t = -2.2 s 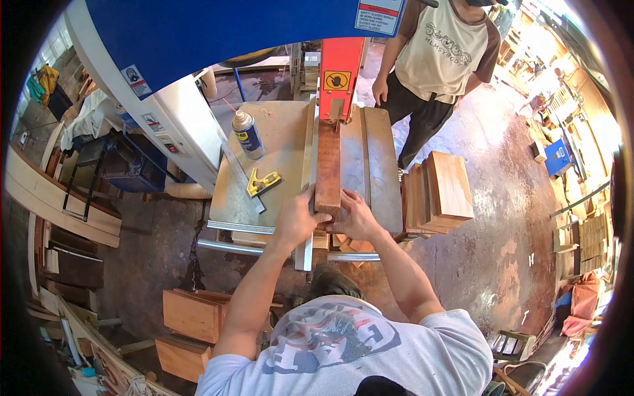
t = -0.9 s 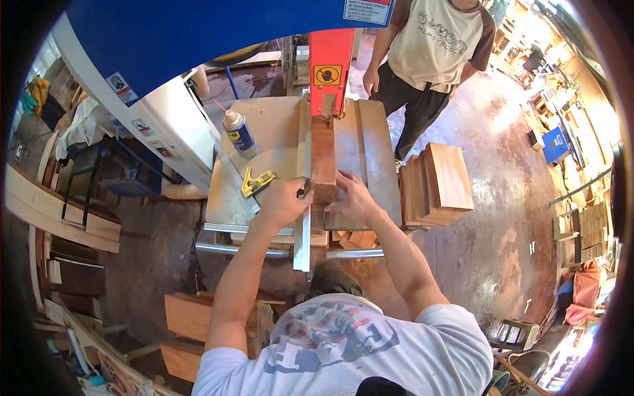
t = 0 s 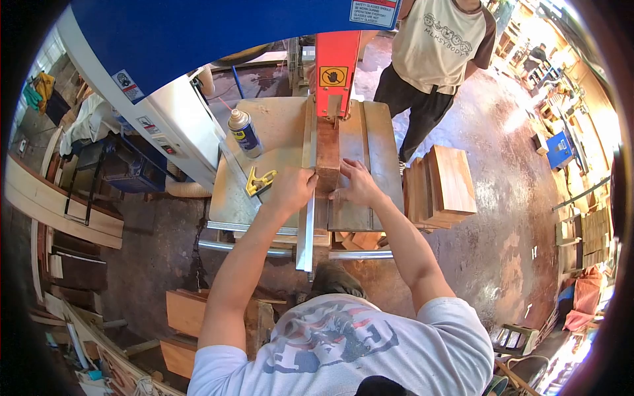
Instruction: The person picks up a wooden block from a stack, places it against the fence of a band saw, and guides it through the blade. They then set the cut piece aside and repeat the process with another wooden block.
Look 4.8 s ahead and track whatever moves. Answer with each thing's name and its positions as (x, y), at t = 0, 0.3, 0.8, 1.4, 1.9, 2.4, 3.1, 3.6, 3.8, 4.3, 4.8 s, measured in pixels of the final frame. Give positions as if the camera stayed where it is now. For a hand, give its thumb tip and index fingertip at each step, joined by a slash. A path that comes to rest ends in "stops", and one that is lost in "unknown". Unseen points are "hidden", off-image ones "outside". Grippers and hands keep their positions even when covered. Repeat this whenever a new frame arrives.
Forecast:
reddish-brown wooden block: (328, 153) (328, 152) (328, 150) (325, 149) (326, 147) (326, 145) stops
left hand: (318, 177)/(311, 180) (318, 174)/(310, 176) (318, 167)/(310, 170) (317, 162)/(310, 166) (317, 159)/(309, 162) (317, 155)/(311, 157) (316, 150)/(311, 152) (317, 147)/(311, 148) (317, 146)/(312, 147) (315, 143)/(312, 142) (315, 140)/(309, 143)
right hand: (332, 199)/(336, 157) (332, 197)/(336, 154) (332, 191)/(336, 150) (343, 175)/(335, 144) (344, 167)/(332, 140) (344, 165)/(331, 137) (344, 163)/(332, 133) (340, 160)/(332, 130) (341, 159)/(331, 129) (344, 156)/(332, 127) (344, 153)/(333, 125)

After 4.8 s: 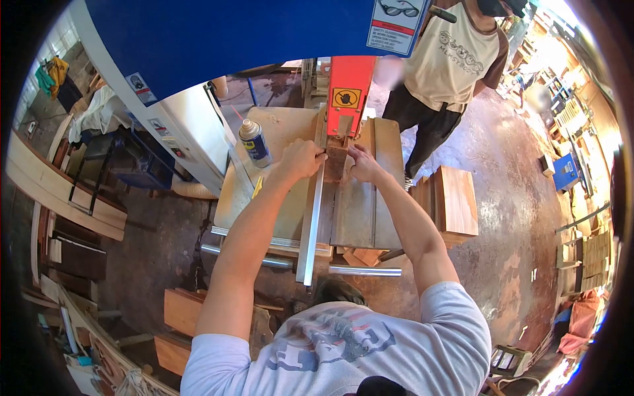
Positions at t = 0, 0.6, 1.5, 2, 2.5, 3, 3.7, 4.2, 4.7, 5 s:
reddish-brown wooden block: (336, 155) (336, 155) (417, 184) (459, 201) stops
orange-brown wooden block: (172, 353) (172, 353) (172, 353) (174, 361) outside outside (337, 304) (334, 246) (333, 230) (330, 232)
left hand: (324, 156)/(318, 158) (324, 153)/(317, 155) (217, 356)/(217, 362) (202, 376)/(205, 373) outside outside (346, 346)/(319, 314) (340, 293)/(308, 269) (333, 278)/(315, 245) (330, 272)/(316, 247)
right hand: (351, 169)/(342, 141) (352, 167)/(343, 141) (396, 256)/(398, 253) (360, 304)/(359, 301) (258, 357)/(251, 336) outside/(219, 363) (357, 285)/(328, 281) (339, 249)/(338, 228) (344, 229)/(337, 216) (344, 234)/(341, 219)

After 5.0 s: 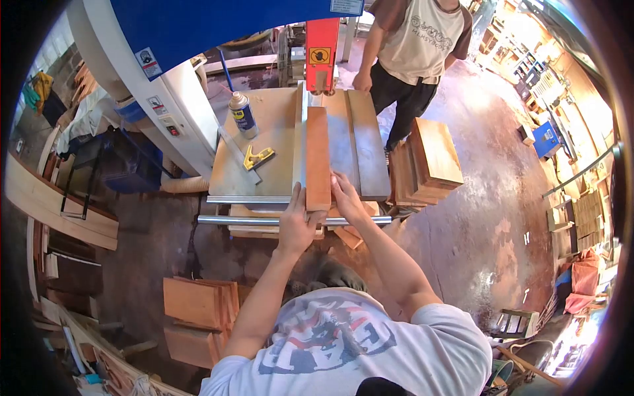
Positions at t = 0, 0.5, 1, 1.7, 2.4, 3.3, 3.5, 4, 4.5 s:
orange-brown wooden block: (318, 159) (318, 154) (316, 152) (317, 150) (316, 147) (316, 143) (316, 143) stops
left hand: (323, 210)/(307, 186) (322, 208)/(307, 185) (324, 206)/(307, 182) (325, 205)/(306, 177) (322, 198)/(306, 176) (323, 191)/(305, 171) (323, 191)/(304, 170) (324, 190)/(302, 165) (322, 185)/(305, 161)
right hand: (330, 175)/(326, 167) (331, 173)/(325, 164) (331, 172)/(324, 163) (330, 170)/(324, 160) (330, 166)/(325, 157) (323, 203)/(326, 157) (323, 202)/(326, 159) (325, 200)/(322, 157) (324, 196)/(322, 154)

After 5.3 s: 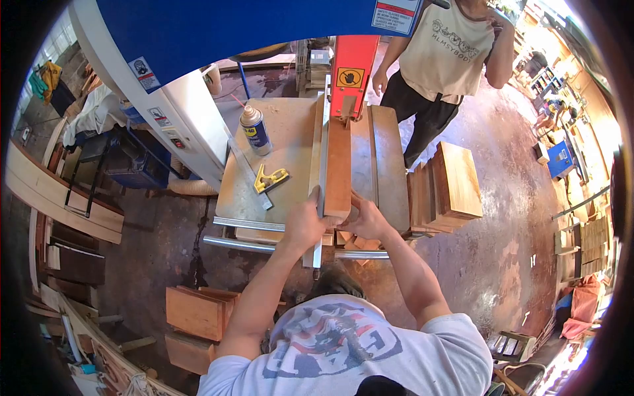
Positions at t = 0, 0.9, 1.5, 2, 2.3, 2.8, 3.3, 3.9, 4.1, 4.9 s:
orange-brown wooden block: (338, 169) (338, 166) (338, 163) (338, 160) (338, 159) (338, 157) stops
left hand: (340, 222)/(316, 186) (339, 215)/(321, 183) (340, 210)/(319, 177) (342, 204)/(323, 173) (341, 201)/(322, 172) (341, 198)/(324, 172) (333, 191)/(325, 173) (326, 182)/(322, 181) (327, 182)/(325, 179) (326, 174)/(321, 176)
right hand: (340, 228)/(343, 180) (340, 224)/(344, 176) (338, 215)/(344, 169) (341, 212)/(344, 167) (342, 211)/(344, 164) (340, 207)/(343, 162) (342, 204)/(345, 158) (343, 198)/(342, 155) (344, 197)/(342, 154) (344, 190)/(342, 150)

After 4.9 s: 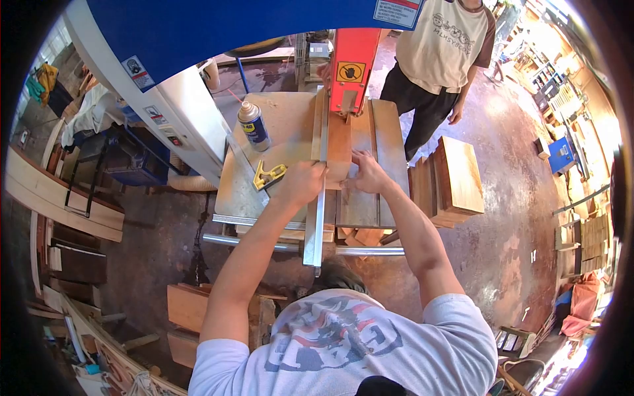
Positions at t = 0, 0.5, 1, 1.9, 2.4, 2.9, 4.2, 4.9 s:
orange-brown wooden block: (339, 149) (339, 147) (339, 147) (340, 143) (339, 141) (339, 140) (336, 132) (467, 175)
left hand: (326, 171)/(321, 172) (327, 167)/(323, 167) (328, 161)/(322, 165) (327, 154)/(321, 157) (327, 149)/(321, 154) (327, 145)/(323, 147) (311, 129)/(312, 125) (212, 335)/(224, 338)
right hand: (345, 186)/(343, 145) (344, 183)/(343, 143) (352, 172)/(343, 138) (356, 161)/(339, 129) (357, 156)/(340, 127) (356, 152)/(339, 122) (356, 131)/(345, 117) (424, 261)/(426, 254)

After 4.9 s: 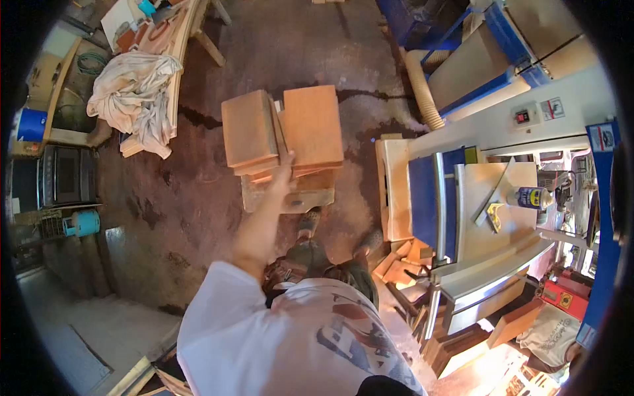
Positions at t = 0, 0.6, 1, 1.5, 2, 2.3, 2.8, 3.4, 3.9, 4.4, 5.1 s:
grey-brown wooden block: (249, 129) (246, 126) (239, 129) (234, 129) (233, 126) (213, 166) (231, 209) outside (473, 374) (499, 326) (509, 310)
left hand: (289, 154)/(281, 163) (244, 153)/(235, 155) (249, 155)/(247, 160) (254, 157)/(242, 157) (242, 153)/(236, 154) (211, 182)/(221, 184) (234, 215)/(267, 226) (373, 342)/(434, 301) (418, 355)/(446, 327) (460, 322)/(485, 301) (465, 314)/(494, 290)
right hand: (401, 343)/(405, 341) (374, 340)/(381, 335) (304, 209)/(307, 199) (295, 229)/(299, 213) (250, 152)/(266, 133) (235, 202)/(247, 174) (293, 261)/(319, 222) (413, 388)/(444, 382) (456, 349)/(483, 351) (438, 311)/(479, 305) (451, 302)/(491, 297)

